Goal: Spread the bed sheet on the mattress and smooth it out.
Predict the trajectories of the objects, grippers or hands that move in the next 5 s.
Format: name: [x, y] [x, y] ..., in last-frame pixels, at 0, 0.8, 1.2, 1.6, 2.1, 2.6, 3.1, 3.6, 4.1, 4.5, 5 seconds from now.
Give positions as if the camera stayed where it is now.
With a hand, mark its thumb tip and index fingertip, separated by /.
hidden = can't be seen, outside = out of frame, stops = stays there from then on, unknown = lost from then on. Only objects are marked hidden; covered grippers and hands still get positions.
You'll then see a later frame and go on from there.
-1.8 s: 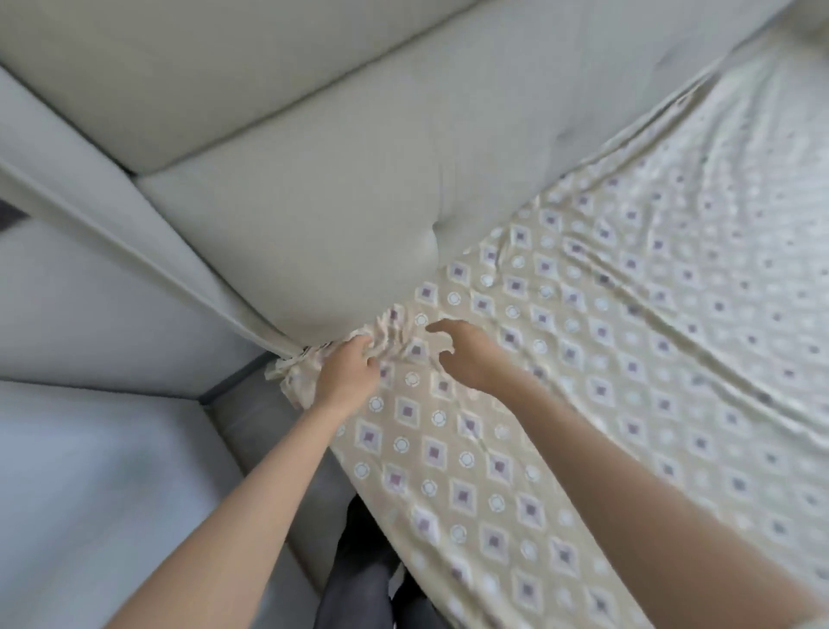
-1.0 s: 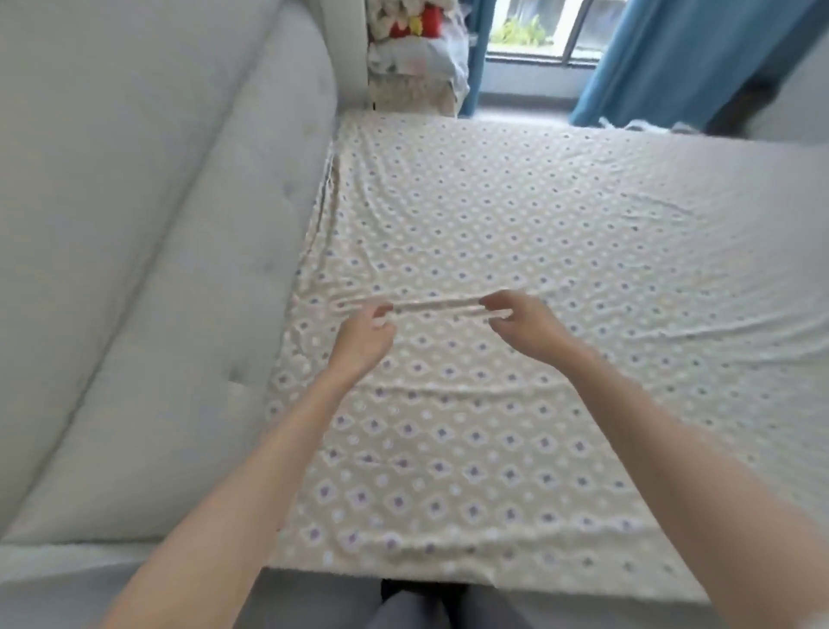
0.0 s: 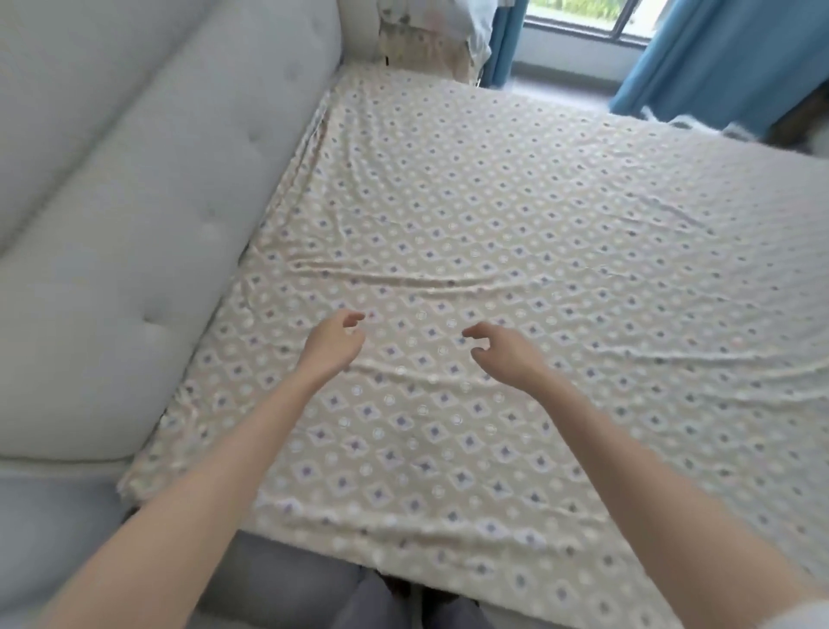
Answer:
beige diamond-patterned bed sheet: [518, 285] [518, 285] [518, 285] [518, 285] [388, 207] [378, 210] [341, 212] [327, 221] stops
left hand: [357, 326]/[361, 310] [272, 293]/[282, 278] [235, 262]/[246, 247] [280, 239]/[285, 232] [316, 257]/[315, 245] [305, 257]/[302, 237] [296, 242]/[282, 222] [295, 243]/[285, 222] [282, 239]/[270, 222] [282, 229]/[257, 216] [283, 232]/[257, 216]
right hand: [479, 346]/[463, 329] [389, 295]/[377, 280] [360, 255]/[350, 245] [376, 227]/[366, 219] [363, 241]/[361, 232] [356, 229]/[354, 230] [295, 188]/[292, 181] [281, 189]/[285, 192] [279, 184]/[275, 178] [289, 193]/[278, 192] [285, 205]/[272, 186]

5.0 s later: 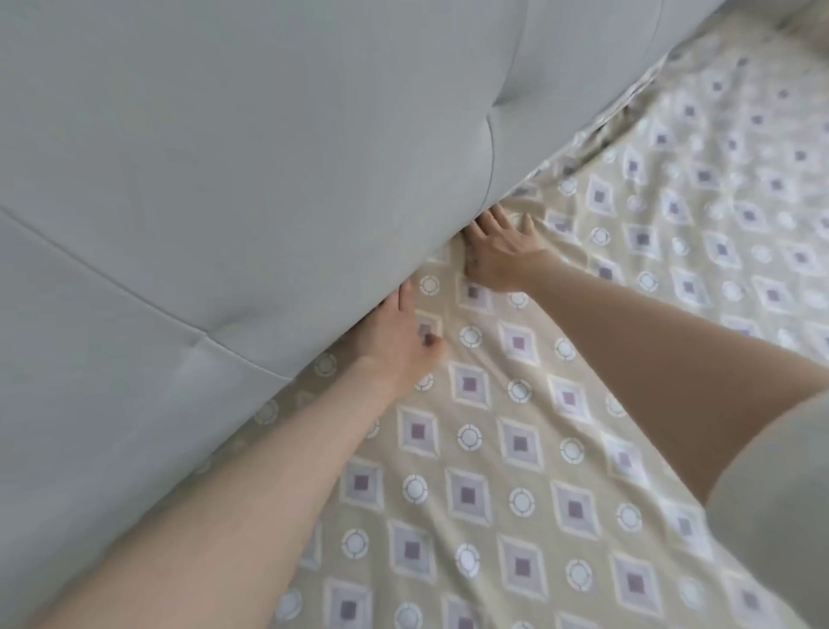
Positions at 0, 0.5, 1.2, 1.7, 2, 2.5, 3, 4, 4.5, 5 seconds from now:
beige diamond-patterned bed sheet: [544, 415] [581, 395] [595, 328] [562, 337] [556, 417] outside outside [661, 457] stops
left hand: [431, 328]/[397, 263] [429, 327]/[398, 269] [465, 293]/[446, 233] [454, 291]/[446, 233] [408, 338]/[393, 286] [157, 578]/[144, 490] outside unknown
right hand: [464, 260]/[461, 206] [486, 249]/[473, 204] [508, 199]/[513, 165] [502, 194]/[502, 165] [491, 245]/[493, 207] [316, 484]/[315, 426] outside unknown

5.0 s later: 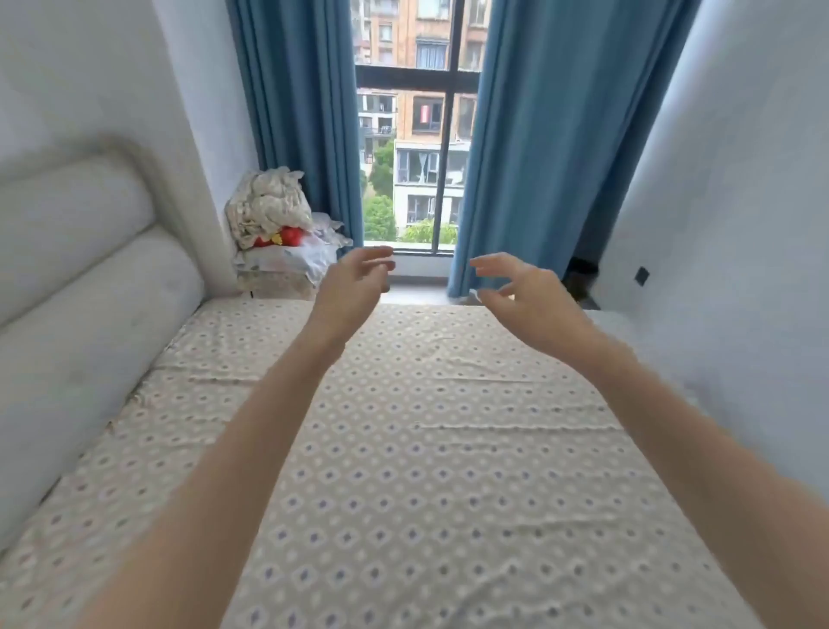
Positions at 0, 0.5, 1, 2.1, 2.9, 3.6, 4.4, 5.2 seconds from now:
left hand: [383, 264]/[393, 247] [645, 246]/[666, 228] outside outside outside outside [690, 133]/[688, 129] [566, 127]/[560, 124]
right hand: [479, 288]/[468, 259] [754, 297]/[739, 261] outside outside outside outside [704, 144]/[695, 137] [577, 128]/[571, 123]

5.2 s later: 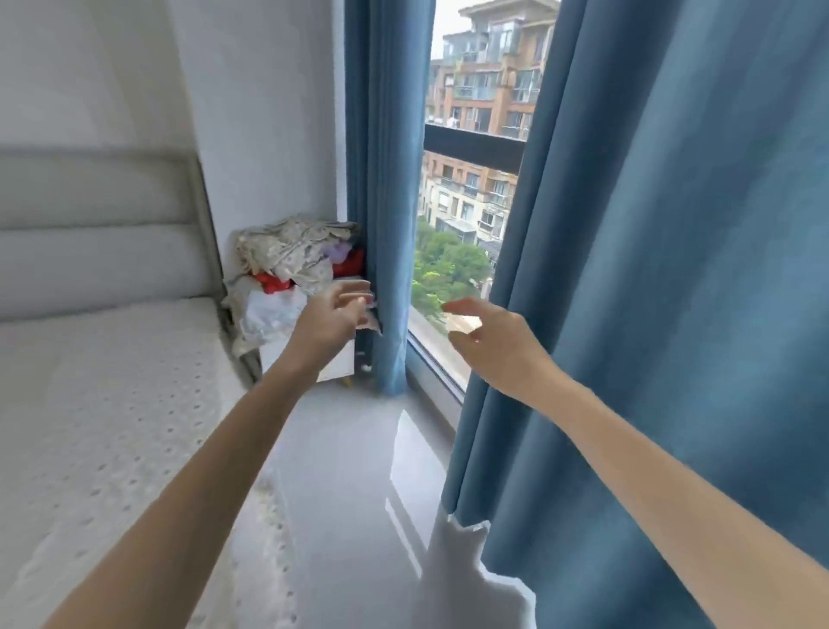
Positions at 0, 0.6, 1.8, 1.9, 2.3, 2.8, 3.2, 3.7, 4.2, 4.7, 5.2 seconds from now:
beige diamond-patterned bed sheet: [104, 434] [104, 434] [104, 434] [104, 434] [104, 434] [104, 434] [36, 403] [45, 395] [69, 411] [95, 381] [98, 380]
left hand: [358, 297]/[369, 282] [279, 275]/[279, 269] [162, 242]/[163, 237] [154, 243]/[154, 237] [114, 257]/[114, 256] [101, 281]/[100, 284] [105, 307]/[103, 310] [103, 322]/[99, 325] [158, 338]/[142, 338] [200, 331]/[194, 331] [208, 351]/[196, 353]
right hand: [453, 328]/[438, 301] [357, 269]/[340, 257] [201, 232]/[189, 233] [193, 237]/[182, 239] [165, 257]/[155, 258] [142, 283]/[135, 282] [132, 307]/[129, 305] [133, 307]/[134, 306] [171, 326]/[143, 328] [201, 314]/[190, 320] [217, 330]/[199, 339]

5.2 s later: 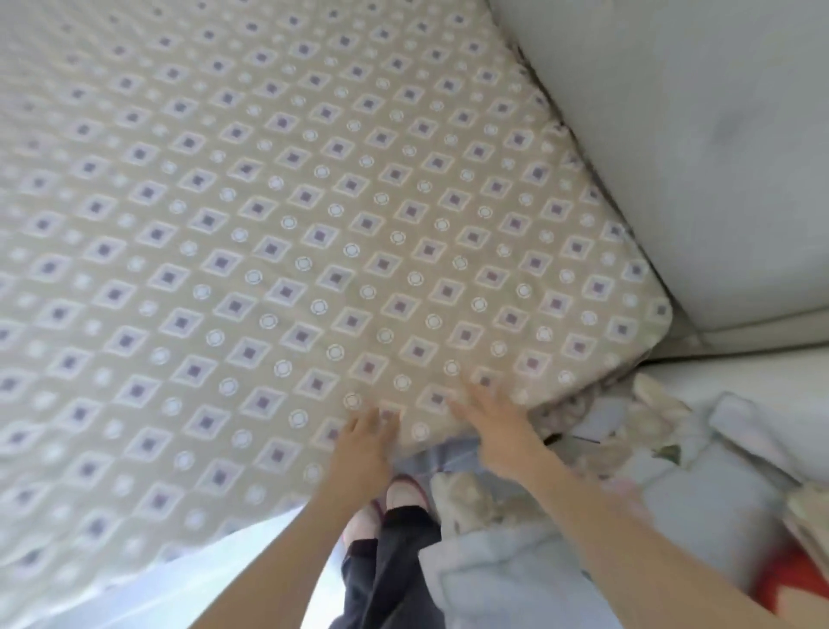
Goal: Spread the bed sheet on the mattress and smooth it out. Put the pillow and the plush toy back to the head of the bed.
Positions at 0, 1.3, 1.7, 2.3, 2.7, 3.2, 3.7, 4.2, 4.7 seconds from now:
beige diamond-patterned bed sheet: [298, 246] [654, 361] stops
beige diamond-patterned duvet cover: [810, 519] [810, 519] [810, 519] [714, 600] [785, 596] outside hidden outside outside

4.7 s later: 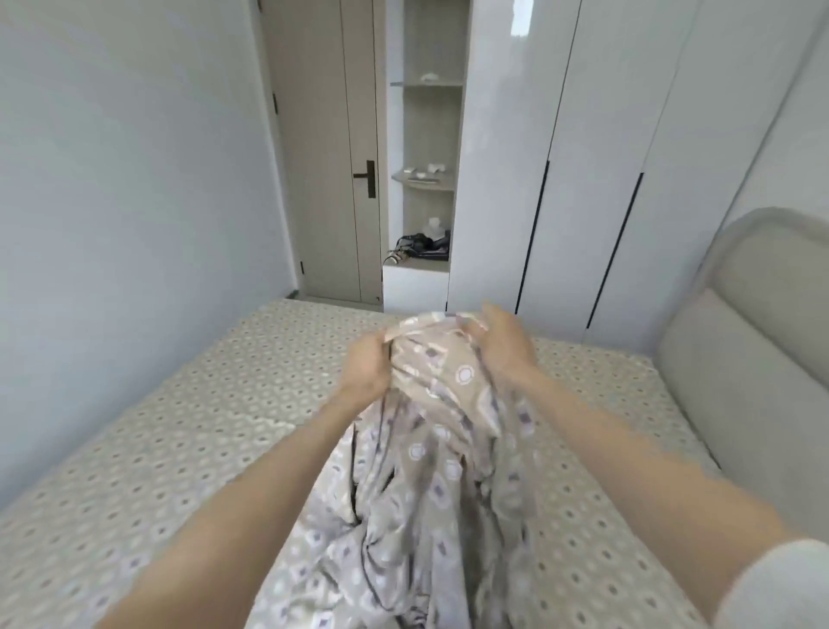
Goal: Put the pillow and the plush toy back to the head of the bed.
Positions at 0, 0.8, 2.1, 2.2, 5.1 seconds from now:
beige diamond-patterned duvet cover: [427, 473] [412, 447] [309, 513] [309, 513] hidden
left hand: [383, 340]/[388, 349] [411, 379]/[412, 360] [377, 286]/[390, 266] [429, 313]/[446, 297] unknown
right hand: [461, 314]/[477, 331] [469, 290]/[456, 297] [450, 321]/[455, 309] [506, 361]/[506, 344] unknown

